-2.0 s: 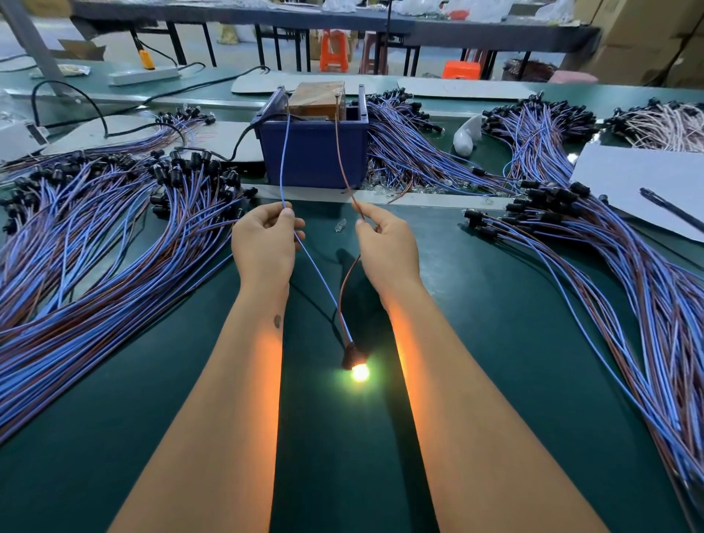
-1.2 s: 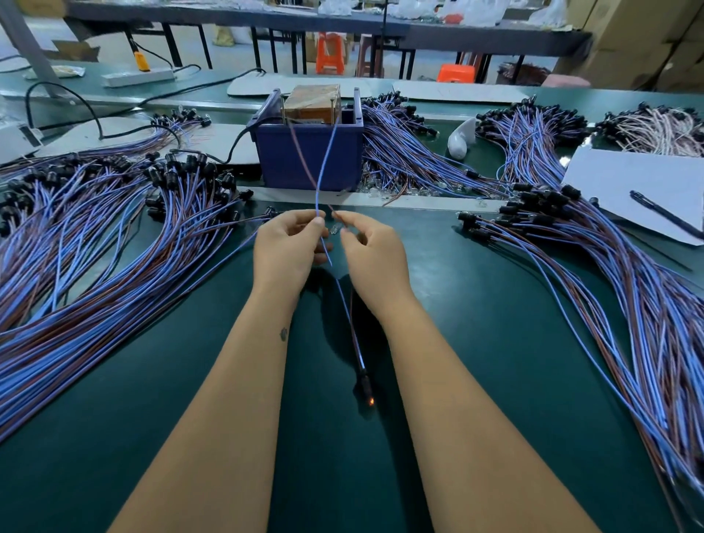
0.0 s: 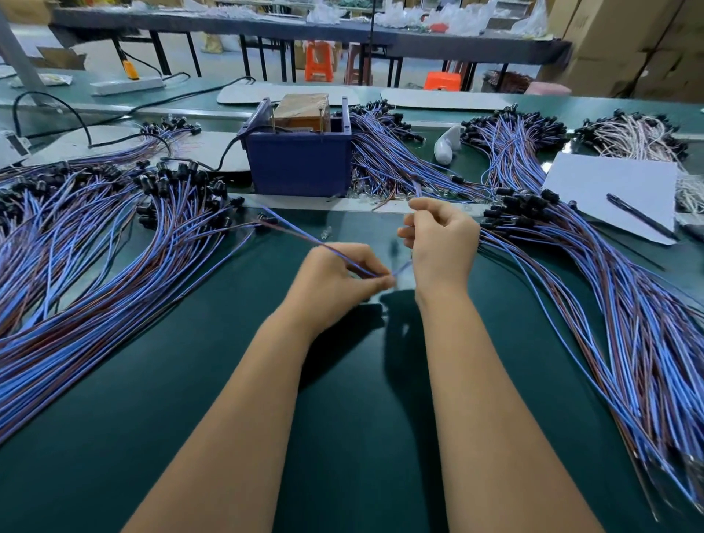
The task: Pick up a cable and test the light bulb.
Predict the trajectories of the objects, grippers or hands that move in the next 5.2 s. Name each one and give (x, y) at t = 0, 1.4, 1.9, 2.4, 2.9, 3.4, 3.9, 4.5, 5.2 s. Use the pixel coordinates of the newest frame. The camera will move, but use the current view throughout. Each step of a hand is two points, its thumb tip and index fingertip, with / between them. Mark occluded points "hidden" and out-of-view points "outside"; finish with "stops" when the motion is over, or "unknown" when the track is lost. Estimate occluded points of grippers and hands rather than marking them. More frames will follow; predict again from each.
blue and brown cable with bulb: hidden (172, 276) (288, 221) (380, 273) (349, 275) (318, 305) (321, 297) (313, 297) (311, 299)
left hand: (390, 284)/(384, 281) (246, 236)/(252, 228) (358, 233)/(348, 276) (320, 223)/(338, 237) (326, 230)/(335, 228) (287, 232)/(307, 226) (291, 222)/(303, 221) (270, 224)/(284, 215) (269, 223)/(282, 216)
right hand: (419, 219)/(407, 206) (310, 259)/(301, 261) (345, 219)/(326, 232) (364, 222)/(344, 221) (338, 232)/(321, 241) (357, 235)/(337, 235) (345, 228)/(330, 232) (343, 228)/(328, 227) (343, 227)/(327, 225)

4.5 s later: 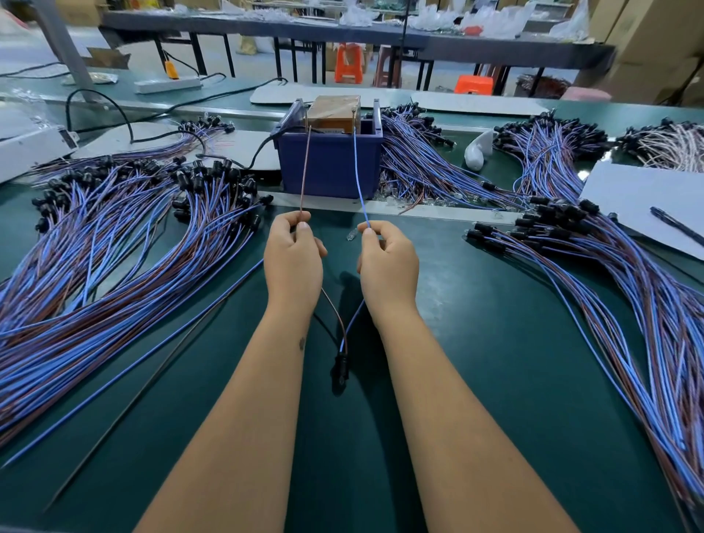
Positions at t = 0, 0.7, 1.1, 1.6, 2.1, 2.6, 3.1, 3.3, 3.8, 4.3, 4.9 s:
blue and brown cable with bulb: (336, 299) (334, 301) (332, 300) (332, 300) (329, 300) (328, 300) (330, 302) (330, 303) (333, 301) (342, 268) (376, 251)
left hand: (298, 224)/(312, 216) (297, 223)/(309, 217) (295, 223)/(308, 216) (295, 225)/(307, 217) (288, 224)/(299, 218) (286, 225)/(297, 217) (296, 224)/(309, 217) (299, 223)/(312, 215) (305, 222)/(318, 216) (321, 212)/(323, 222) (367, 236)/(371, 252)
right hand: (369, 231)/(355, 229) (370, 230)/(354, 228) (367, 229)/(351, 226) (366, 230)/(351, 225) (366, 231)/(350, 226) (366, 231)/(351, 225) (364, 229)/(349, 225) (364, 230)/(350, 225) (364, 227)/(350, 222) (337, 252)/(332, 267) (428, 223)/(410, 204)

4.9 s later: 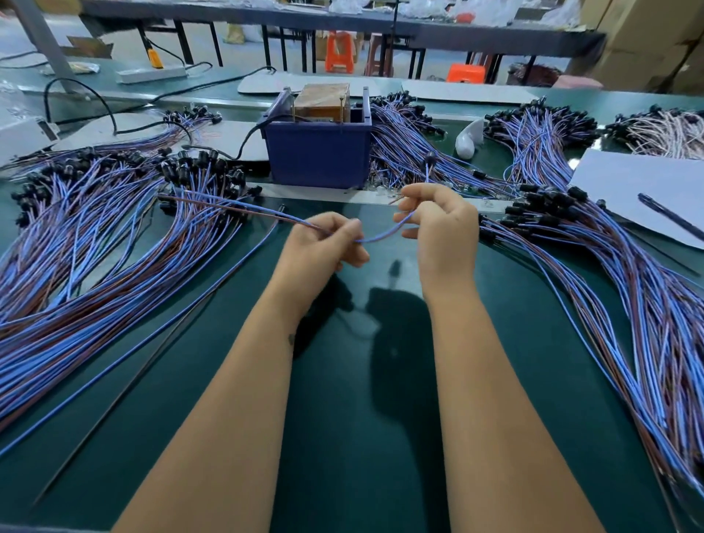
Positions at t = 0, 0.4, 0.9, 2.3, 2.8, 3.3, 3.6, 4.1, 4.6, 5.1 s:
blue and brown cable with bulb: (365, 240) (410, 292) (594, 298) hidden hidden hidden hidden hidden hidden hidden
blue and brown cable with bulb: (169, 323) (169, 323) (169, 323) (329, 221) (354, 251) (342, 262) (337, 273) (332, 281) (325, 282) (322, 282)
left hand: (356, 225)/(360, 241) (440, 300)/(426, 281) (357, 247)/(373, 238) (347, 201)/(363, 257) (314, 204)/(340, 210) (332, 218)/(345, 213) (316, 215)/(331, 209) (299, 213)/(312, 204) (291, 211)/(308, 206) (290, 210)/(302, 220)
right hand: (417, 210)/(398, 192) (437, 231)/(416, 229) (502, 236)/(493, 223) (353, 216)/(332, 232) (344, 231)/(345, 231) (342, 232)/(333, 239) (352, 226)/(340, 235) (360, 221)/(348, 217) stops

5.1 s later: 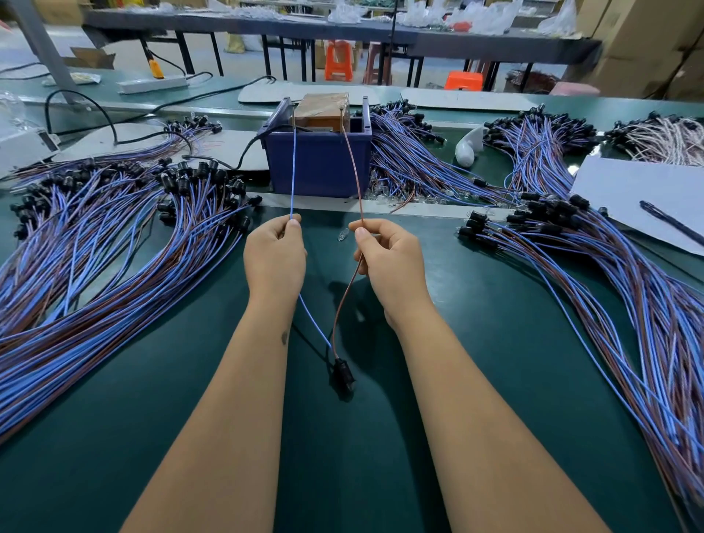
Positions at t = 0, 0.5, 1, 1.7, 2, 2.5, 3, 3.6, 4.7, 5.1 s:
blue and brown cable with bulb: (323, 293) (323, 292) (326, 292) (346, 234) (380, 254) (577, 318) hidden hidden hidden hidden
blue and brown cable with bulb: hidden hidden hidden hidden hidden hidden hidden (162, 298) (310, 218) (404, 218)
left hand: (290, 221)/(302, 231) (290, 220)/(300, 228) (300, 221)/(318, 218) (287, 196)/(306, 207) (365, 227)/(380, 256) (445, 314)/(474, 315) (389, 261)/(395, 274) (278, 244)/(255, 212) (359, 221)/(358, 273) (367, 244)/(381, 293)
right hand: (361, 231)/(349, 229) (360, 230)/(347, 228) (354, 234)/(343, 232) (348, 239)/(346, 251) (416, 200)/(400, 203) (539, 245)/(499, 241) (395, 223)/(383, 223) (328, 256)/(318, 253) (377, 211)/(353, 217) (405, 217)/(397, 210)

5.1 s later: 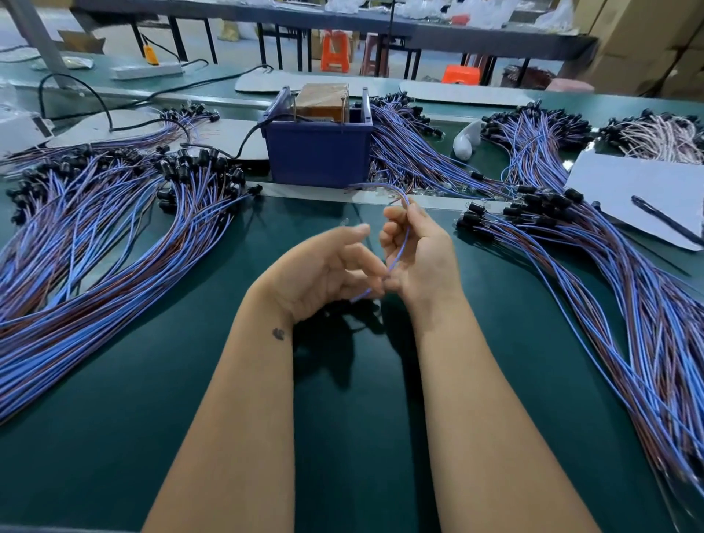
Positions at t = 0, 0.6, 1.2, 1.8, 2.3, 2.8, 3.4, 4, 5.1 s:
blue and brown cable with bulb: (405, 209) (373, 243) (365, 270) (356, 274) (356, 273) (353, 274) (353, 276) stops
left hand: (369, 232)/(382, 280) (347, 217)/(366, 218) (309, 218)/(326, 220) (293, 219)/(314, 222) (283, 217)/(304, 217) (274, 216)/(288, 211) (269, 218)/(282, 212) (272, 219)/(283, 214) (292, 222)/(307, 218)
right hand: (405, 207)/(398, 200) (359, 227)/(351, 237) (374, 222)/(360, 224) (375, 221)/(366, 226) (379, 223)/(372, 225) (373, 227)/(365, 229) (372, 234)/(363, 239) (371, 237)/(363, 243) (366, 233)/(357, 236)

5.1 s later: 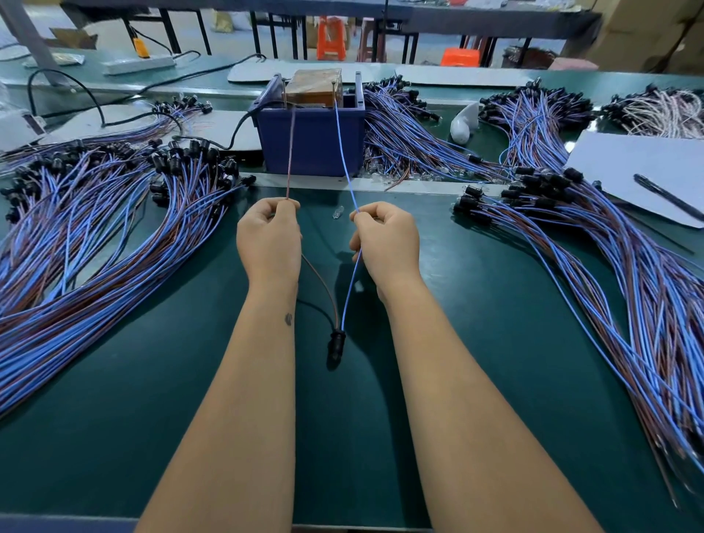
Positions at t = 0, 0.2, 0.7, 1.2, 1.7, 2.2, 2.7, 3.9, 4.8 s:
blue and brown cable with bulb: (350, 267) (349, 268) (350, 269) (349, 269) (353, 272) (345, 239) (357, 206) (577, 324) hidden
left hand: (285, 211)/(300, 206) (285, 211)/(300, 205) (276, 211)/(288, 204) (272, 209)/(283, 204) (296, 208)/(310, 203) (312, 191)/(316, 196) (331, 193)/(353, 208) (381, 252)/(417, 247) (248, 240)/(226, 215)
right hand: (360, 220)/(351, 223) (359, 221)/(351, 229) (358, 221)/(354, 234) (359, 222)/(355, 235) (361, 214)/(354, 223) (332, 220)/(328, 240) (401, 180)/(390, 178) (464, 216)/(459, 202) (353, 233)/(345, 229)

